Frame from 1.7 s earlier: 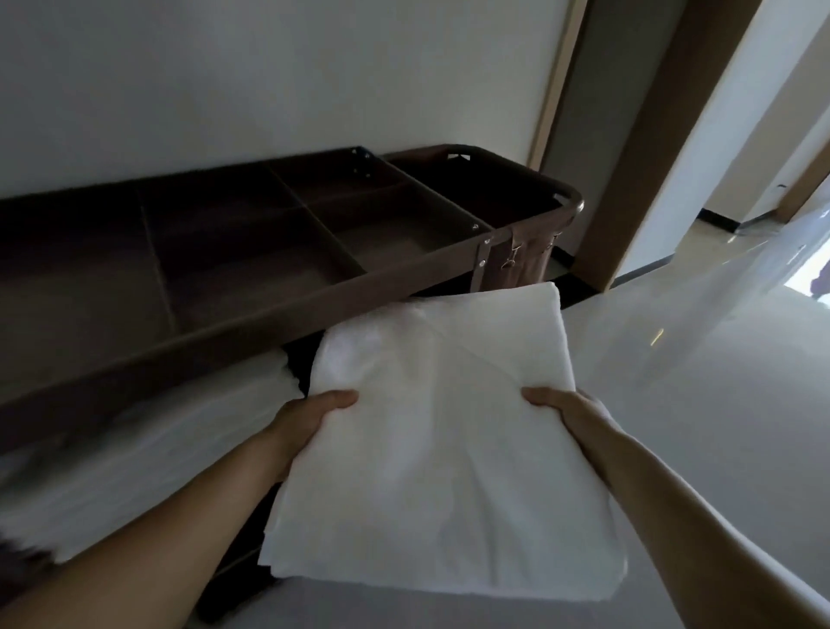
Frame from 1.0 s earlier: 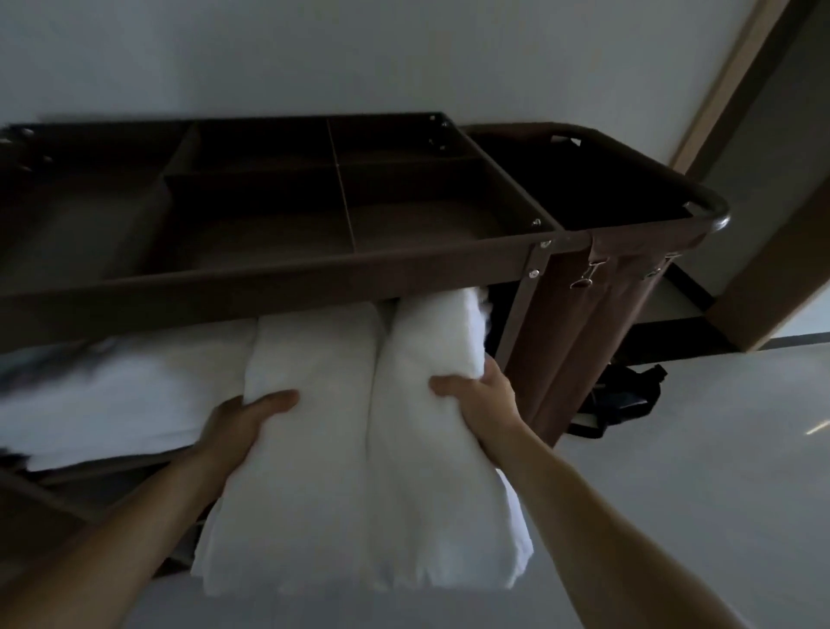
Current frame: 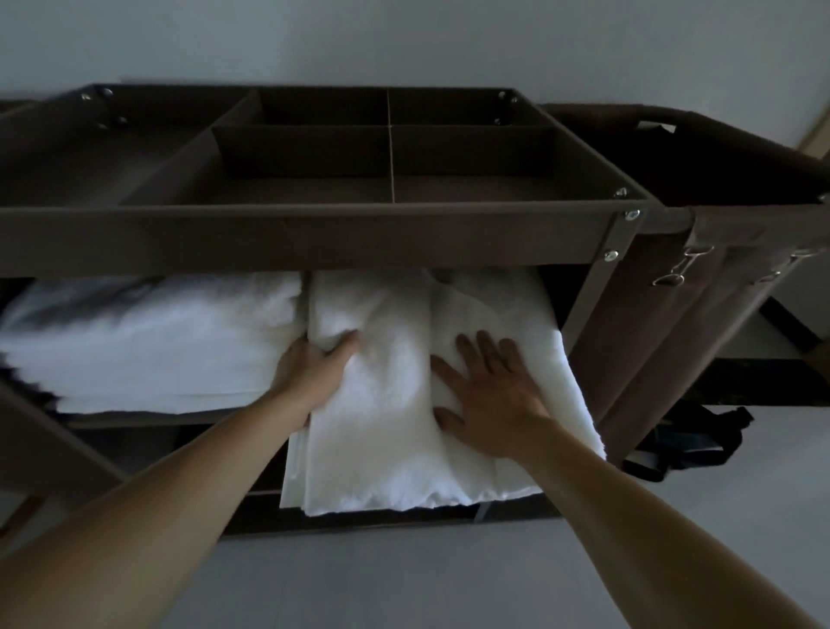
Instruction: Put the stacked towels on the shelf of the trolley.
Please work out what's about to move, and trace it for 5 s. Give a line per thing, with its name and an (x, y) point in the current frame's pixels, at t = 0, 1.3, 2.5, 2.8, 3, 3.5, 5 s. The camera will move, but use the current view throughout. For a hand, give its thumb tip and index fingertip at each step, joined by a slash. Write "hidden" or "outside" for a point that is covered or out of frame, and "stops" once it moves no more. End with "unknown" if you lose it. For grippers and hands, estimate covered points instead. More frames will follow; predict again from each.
stack of folded white towels: (425, 386) (421, 425) (427, 369) (428, 360) (425, 348) (420, 346) (412, 341)
left hand: (361, 329)/(337, 350) (360, 483)/(396, 485) (338, 380)/(351, 315) (337, 393)/(357, 323) (340, 411)/(367, 347) (345, 411)/(373, 352) (242, 365)/(262, 272)
right hand: (434, 405)/(433, 349) (461, 459)/(438, 442) (488, 361)/(485, 317) (474, 362)/(478, 316) (477, 370)/(472, 333) (489, 373)/(474, 331) (353, 316)/(331, 269)

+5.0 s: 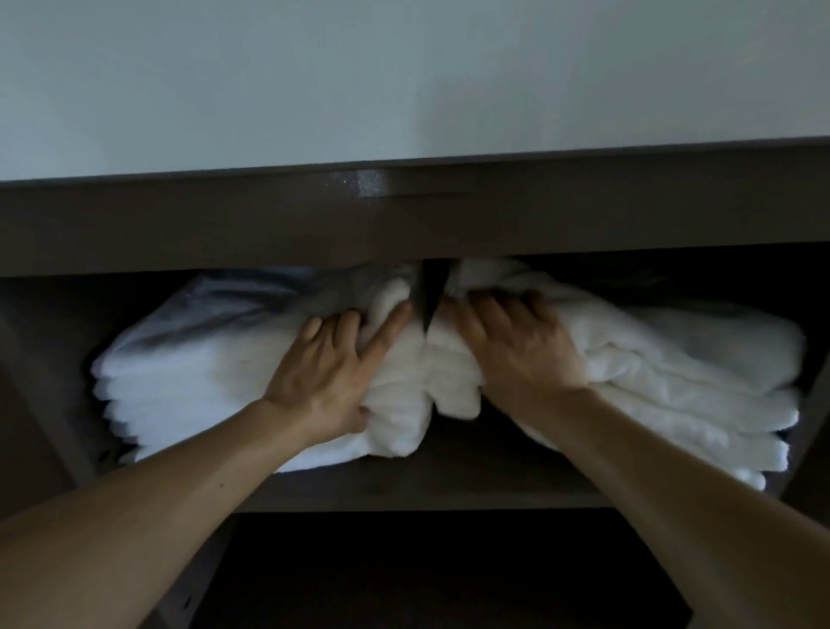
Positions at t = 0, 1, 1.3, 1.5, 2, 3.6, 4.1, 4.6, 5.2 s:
left hand: (348, 425)/(390, 300) (460, 372)/(443, 330) (517, 320)/(507, 296) (523, 350)/(497, 314) (544, 367)/(487, 325) unknown
right hand: (487, 362)/(465, 300) (440, 425)/(460, 342) (552, 343)/(540, 321) (597, 356)/(605, 320) (602, 359)/(614, 325) (349, 303)/(367, 271) (375, 341)/(399, 315) (356, 366)/(390, 317) unknown

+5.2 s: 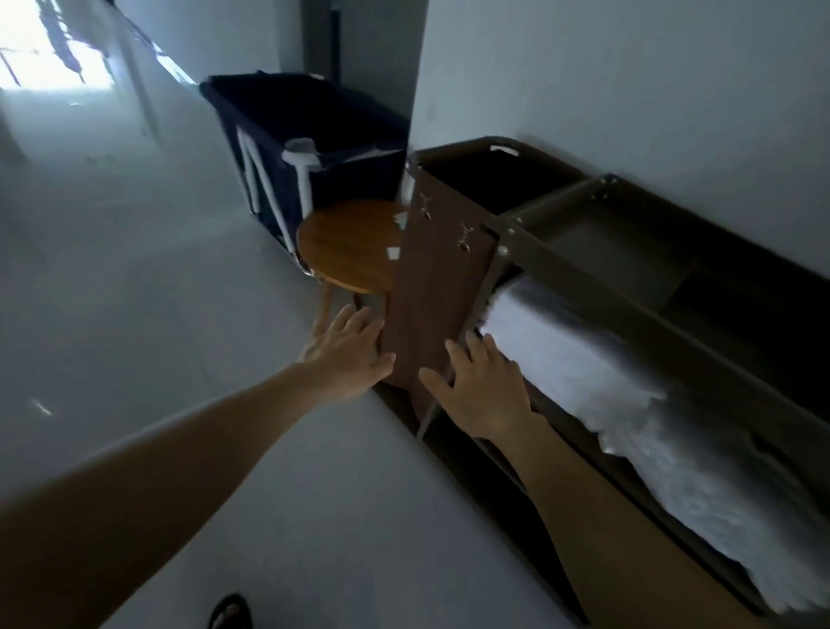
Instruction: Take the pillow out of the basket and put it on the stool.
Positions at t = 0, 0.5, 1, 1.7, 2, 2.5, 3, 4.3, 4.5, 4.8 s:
left hand: (395, 349)/(381, 314) (200, 250)/(188, 222) (214, 160)/(200, 139) (227, 100)/(219, 88) (241, 85)/(238, 74) (273, 89)/(273, 82) (288, 126)/(290, 123) (288, 147)/(295, 147) (304, 139)/(305, 148) (301, 143)/(303, 149)
right hand: (423, 365)/(449, 336) (222, 242)/(255, 220) (228, 162)/(249, 151) (243, 108)/(260, 107) (256, 102)/(273, 103) (285, 101)/(302, 108) (291, 130)/(309, 140) (307, 172)/(314, 189) (294, 156)/(294, 160) (284, 153)/(293, 150)

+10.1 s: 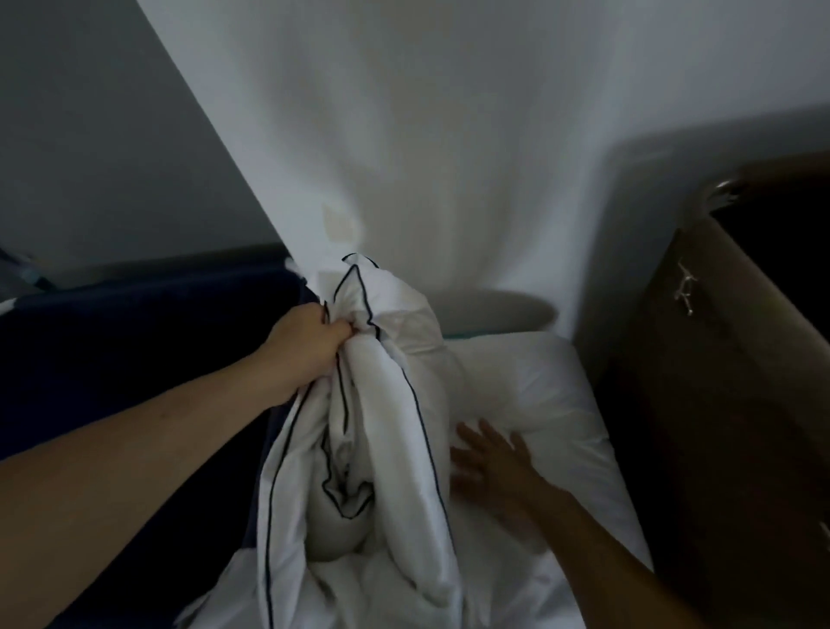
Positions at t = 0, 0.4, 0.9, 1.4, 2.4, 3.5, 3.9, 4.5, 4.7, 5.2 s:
white pillow with dark piping: (415, 473) (471, 469) (489, 471) (498, 473) (484, 487) (456, 519) stops
left hand: (352, 319)/(346, 334) (523, 352)/(518, 361) (566, 380)/(560, 359) (577, 413)/(588, 367) (406, 411)/(383, 401) (449, 466)/(428, 420) (487, 496)/(468, 446) (497, 487)/(474, 436) (476, 451)/(478, 397) (484, 444)/(483, 403)
right hand: (457, 477)/(454, 437) (528, 556)/(556, 465) (575, 543)/(616, 528) (552, 455)/(610, 427) (542, 467)/(571, 473) (466, 439)/(484, 393) (502, 464)/(523, 428) (506, 541)/(538, 497) (498, 553)/(526, 509) (502, 540)/(530, 504)

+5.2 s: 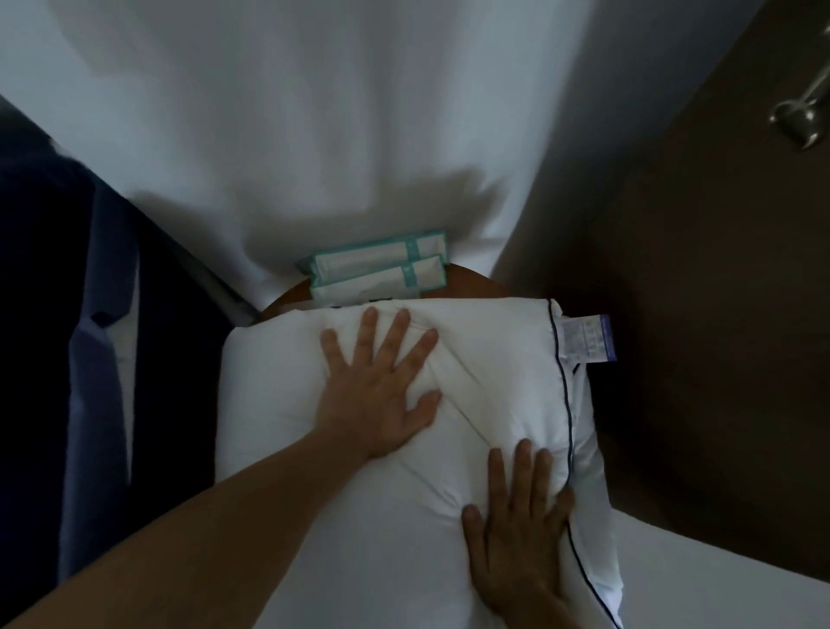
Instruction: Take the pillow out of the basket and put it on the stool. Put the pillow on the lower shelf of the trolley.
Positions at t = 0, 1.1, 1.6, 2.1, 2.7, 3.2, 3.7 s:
white pillow with dark piping: (409, 473) (416, 490) (419, 487) (414, 555) outside hidden hidden
left hand: (434, 387)/(425, 330) (268, 480)/(246, 465) (272, 459)/(233, 446) (212, 606)/(203, 512) unknown
right hand: (470, 498)/(497, 445) (508, 443)/(569, 403) (516, 440)/(558, 383) (545, 511)/(569, 419) unknown

